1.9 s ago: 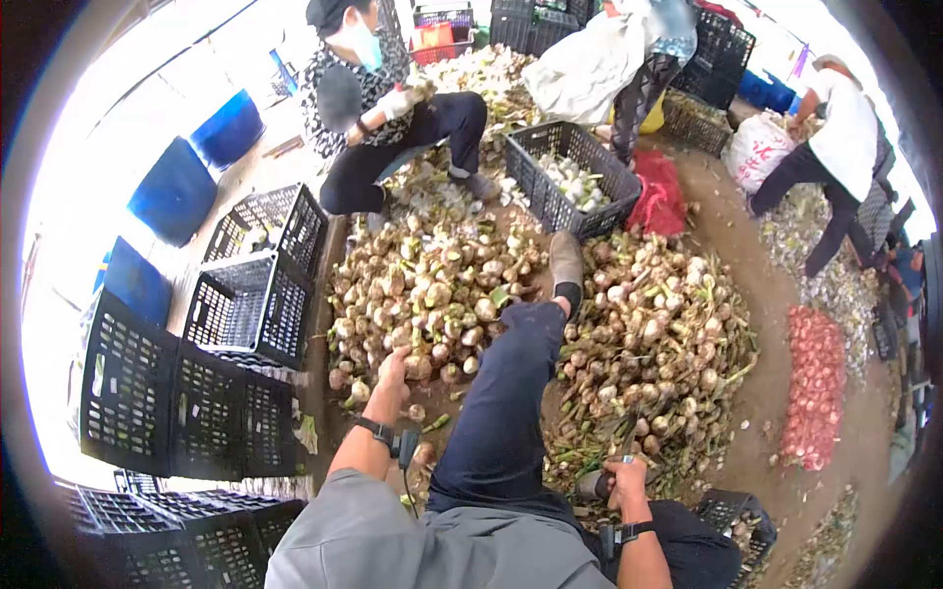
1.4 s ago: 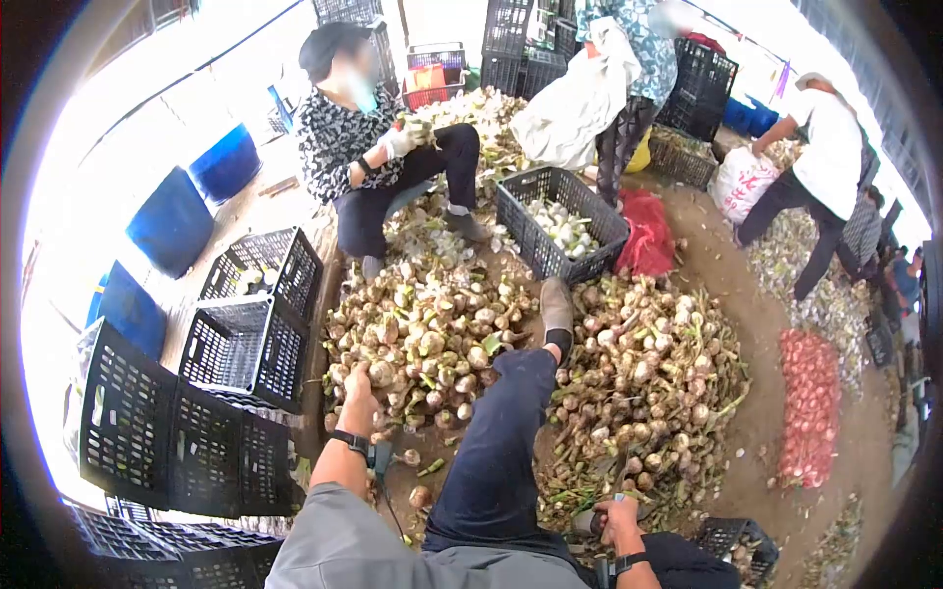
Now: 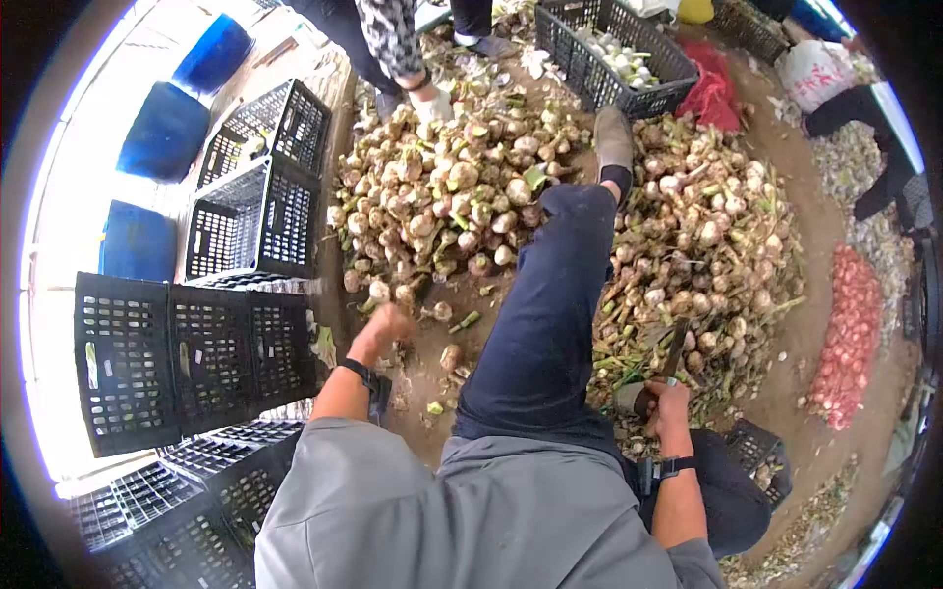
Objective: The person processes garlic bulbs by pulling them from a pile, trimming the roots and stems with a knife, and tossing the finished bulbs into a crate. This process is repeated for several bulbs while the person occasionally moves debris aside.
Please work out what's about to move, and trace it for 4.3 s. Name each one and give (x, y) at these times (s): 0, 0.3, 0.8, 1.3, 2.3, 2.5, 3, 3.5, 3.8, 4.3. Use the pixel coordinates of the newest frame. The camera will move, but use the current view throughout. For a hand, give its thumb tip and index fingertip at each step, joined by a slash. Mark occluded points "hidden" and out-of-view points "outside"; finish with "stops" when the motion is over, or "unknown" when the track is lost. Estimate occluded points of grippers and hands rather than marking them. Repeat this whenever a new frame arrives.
cleaver with wooden handle: (675, 361) (669, 360) (662, 357) (671, 360) (690, 358) (719, 344) (783, 384) (753, 356) (749, 357) (752, 378)
brownish garlic bulb: (451, 356) (451, 355) (399, 290) hidden hidden hidden hidden hidden hidden hidden
brownish garlic bulb: hidden hidden hidden hidden (362, 228) (415, 103) hidden hidden hidden hidden
large garlic bulb with green stem: hidden hidden hidden hidden hidden hidden hidden hidden (622, 274) (712, 302)
left hand: (400, 328)/(399, 330) (451, 365)/(432, 355) (401, 289)/(399, 281) (447, 309)/(434, 303) (373, 227)/(370, 224) (430, 102)/(430, 109) (679, 228)/(660, 219) (591, 262)/(588, 247) (623, 285)/(602, 281) (718, 335)/(715, 311)
right hand: (652, 380)/(653, 380) (647, 379)/(651, 378) (640, 381)/(645, 380) (647, 386)/(653, 384) (660, 375)/(665, 376) (687, 363)/(690, 359) (749, 410)/(753, 401) (729, 372)/(728, 372) (724, 374)/(722, 377) (727, 392)/(723, 392)

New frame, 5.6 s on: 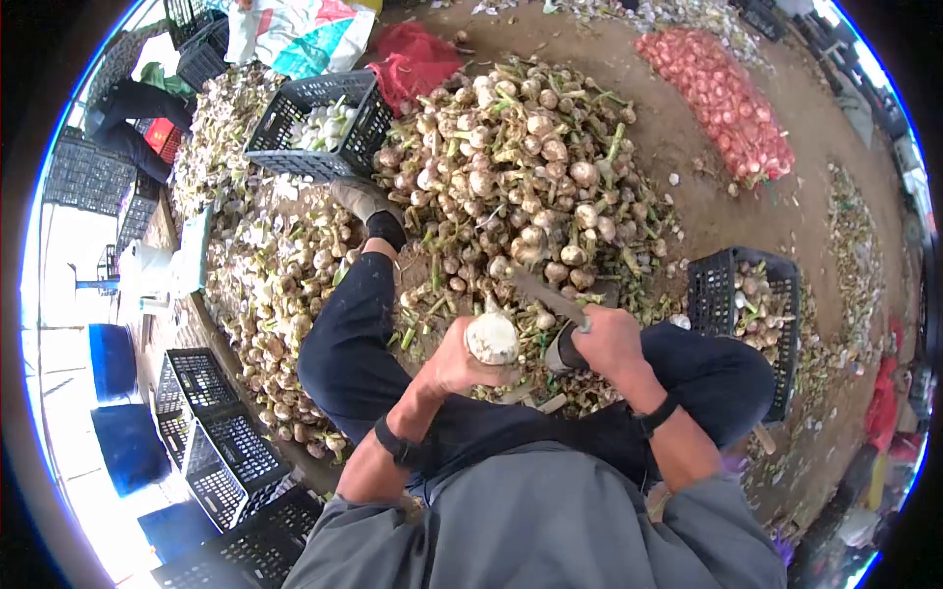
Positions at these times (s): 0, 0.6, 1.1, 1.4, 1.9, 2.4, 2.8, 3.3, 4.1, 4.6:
cleaver with wooden handle: (557, 303) (555, 284) (512, 299) (561, 307) (588, 275) (607, 278) (604, 277) (630, 320) (647, 306) (625, 308)
large garlic bulb with green stem: (491, 339) (509, 333) (482, 315) (376, 293) hidden hidden hidden hidden hidden hidden
small garlic bulb with dry stem: hidden hidden hidden hidden hidden (508, 181) (519, 240) (791, 278) hidden hidden
left hand: (516, 371)/(508, 343) (508, 328)/(502, 279) (506, 319)/(499, 304) (398, 298)/(386, 279) (473, 240)/(468, 218) (529, 184)/(524, 176) (531, 240)/(523, 225) (726, 242)/(719, 238) (582, 305)/(591, 290) (558, 290)/(547, 268)
right hand: (571, 331)/(576, 320) (532, 314)/(525, 320) (523, 331)/(532, 323) (551, 336)/(564, 338) (556, 298)/(561, 305) (577, 292)/(582, 298) (579, 283)/(580, 292) (588, 316)/(590, 327) (621, 301)/(622, 306) (606, 299)/(606, 305)

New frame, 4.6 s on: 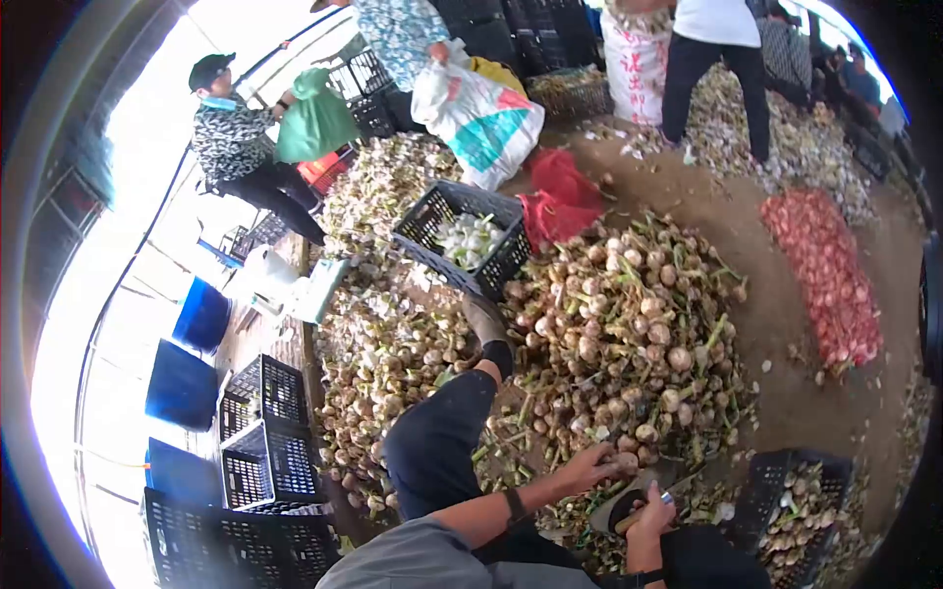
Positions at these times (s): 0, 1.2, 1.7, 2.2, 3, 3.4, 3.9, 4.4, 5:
cleaver with wooden handle: (670, 493) (572, 478) (543, 484) (549, 489) (607, 462) (584, 461) (598, 468) (633, 453) (658, 455)
garlic bulb with stem: (625, 462) (543, 459) (552, 463) (549, 469) (552, 477) (556, 471) (540, 468) (405, 390) hidden
left hand: (616, 465)/(616, 443) (555, 477)/(555, 460) (547, 486)/(550, 476) (547, 497)/(550, 485) (549, 482)/(570, 457) (568, 475)/(573, 452) (560, 477)/(564, 466) (434, 392)/(427, 374) (610, 375)/(617, 350)
right hand: (657, 481)/(655, 485) (571, 499)/(579, 489) (560, 505)/(569, 499) (565, 509)/(576, 500) (582, 484)/(577, 487) (565, 493)/(570, 484) (591, 495)/(598, 491) (603, 476)/(603, 475) (627, 472)/(630, 472)

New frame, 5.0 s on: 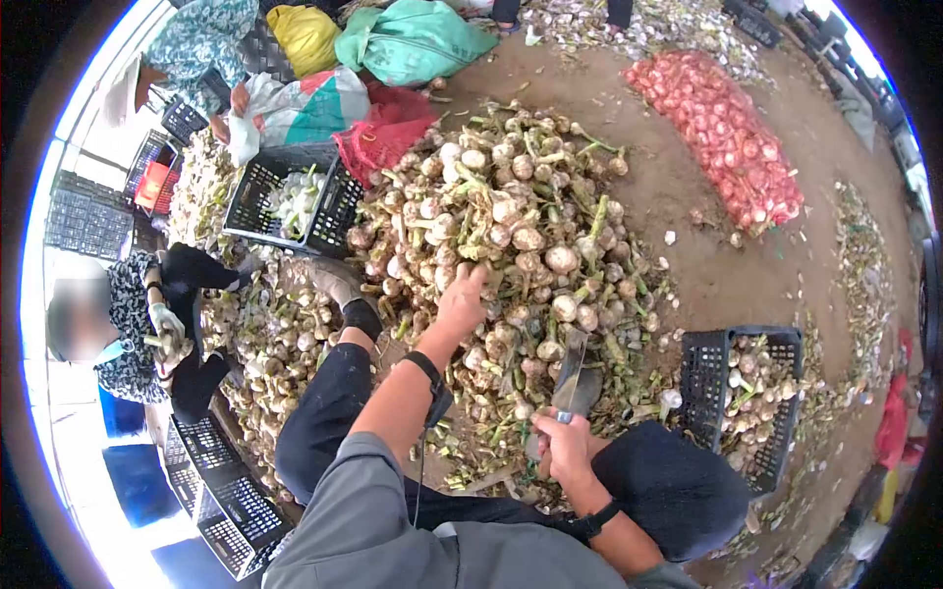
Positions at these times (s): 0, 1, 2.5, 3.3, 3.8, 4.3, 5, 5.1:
cleaver with wooden handle: (567, 387) (494, 423) (494, 426) (496, 424) (581, 400) (617, 395) (570, 385) (562, 400)
garlic bulb with stem: (471, 274) (447, 451) (438, 459) (441, 434) (270, 433) hidden hidden hidden
garlic bulb with long leafy stem: hidden hidden hidden hidden hidden (504, 333) (465, 351) (454, 356)
left hand: (483, 303)/(482, 273) (474, 475)/(457, 444) (444, 488)/(448, 432) (455, 448)/(450, 437) (293, 423)/(284, 417) (525, 343)/(495, 322) (466, 369)/(464, 331) (442, 369)/(454, 341)
right hand: (536, 416)/(541, 415) (480, 463)/(486, 452) (485, 457)/(484, 459) (498, 449)/(508, 436) (545, 407)/(551, 406) (582, 401)/(584, 403) (538, 409)/(544, 411) (532, 411)/(539, 408)

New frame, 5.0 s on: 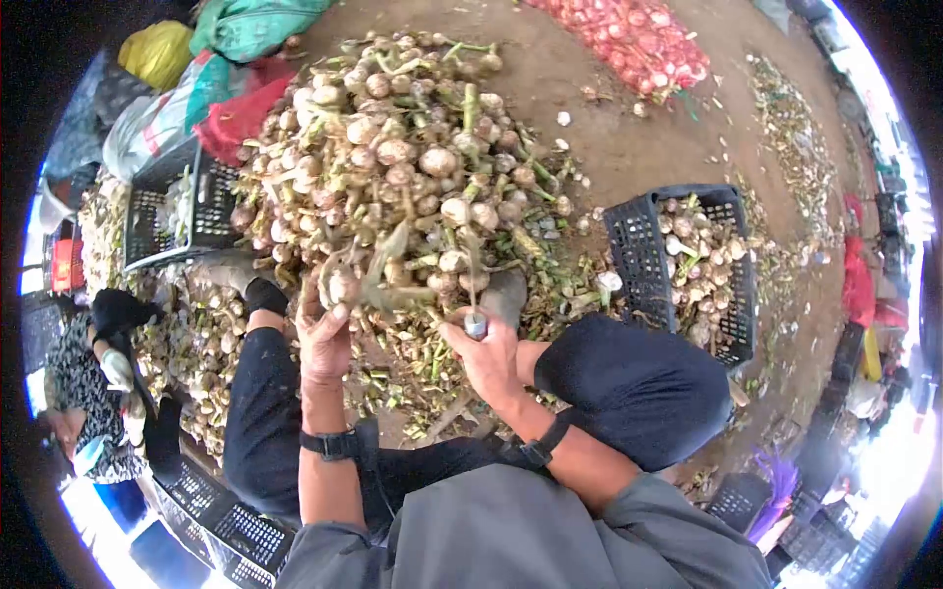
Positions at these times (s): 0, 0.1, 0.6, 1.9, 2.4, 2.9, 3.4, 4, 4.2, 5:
cleaver with wooden handle: (474, 289) (469, 308) (408, 330) (380, 345) (466, 281) (467, 286) (506, 283) (419, 310) (407, 349) (421, 325)
garlic bulb with long leafy stem: (342, 286) (336, 295) (325, 343) (390, 365) (452, 327) (456, 335) (477, 312) (380, 354) (351, 370) (177, 443)
left hand: (346, 304)/(338, 265) (324, 313)/(335, 280) (359, 353)/(335, 323) (405, 387)/(399, 361) (384, 401)/(379, 377) (409, 404)/(380, 345) (375, 430)/(377, 411) (377, 355)/(387, 339) (372, 363)/(358, 359) (182, 444)/(184, 438)
right hand: (446, 326)/(456, 326) (438, 330)/(447, 325) (413, 372)/(421, 356) (377, 386)/(393, 353) (449, 312)/(451, 321) (446, 319)/(455, 325) (479, 291)/(478, 316) (424, 337)/(416, 355) (400, 379)/(415, 367) (431, 368)/(434, 361)

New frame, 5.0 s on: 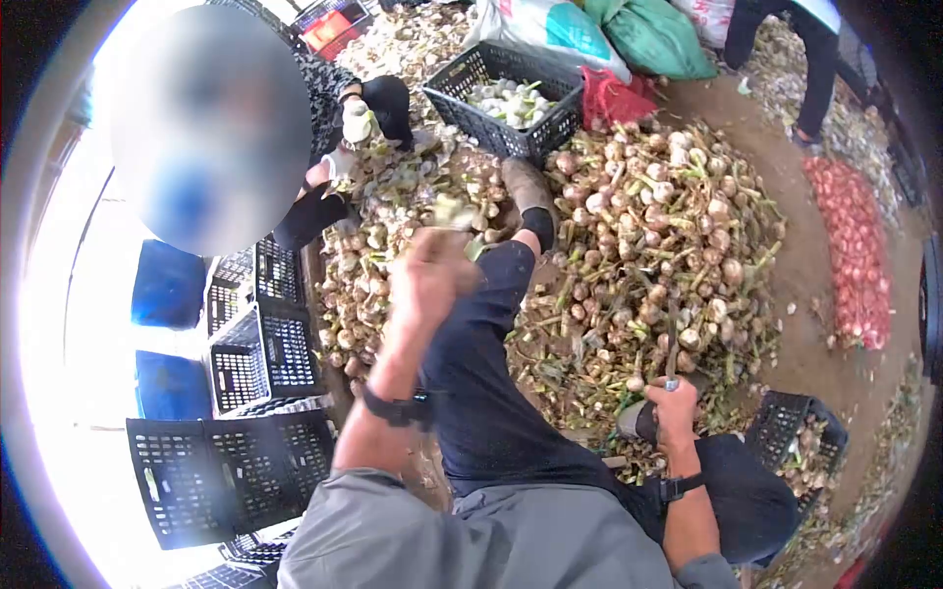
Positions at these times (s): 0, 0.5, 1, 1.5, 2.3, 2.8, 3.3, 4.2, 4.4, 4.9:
cleaver with wooden handle: (672, 358) (720, 357) (731, 362) (707, 349) (634, 387) (692, 367) (697, 360) (676, 378) (661, 357) (679, 378)
garlic bulb with green stem: hidden hidden (628, 318) (663, 369) (638, 367) (638, 363) (649, 373) (632, 379) (629, 378) (489, 280)
left hand: (456, 242)/(456, 241) (556, 284)/(554, 272) (641, 333)/(631, 328) (637, 388)/(650, 361) (635, 389)/(640, 366) (646, 392)/(645, 361) (643, 405)/(660, 345) (637, 399)/(644, 382) (630, 400)/(641, 383) (518, 299)/(505, 278)
right hand: (651, 390)/(654, 387) (686, 371)/(690, 369) (699, 372)/(699, 371) (683, 360)/(676, 363) (648, 417)/(656, 411) (673, 392)/(674, 395) (669, 381)/(664, 379) (669, 394)/(671, 395) (661, 396)/(663, 391) (663, 399)/(668, 399)

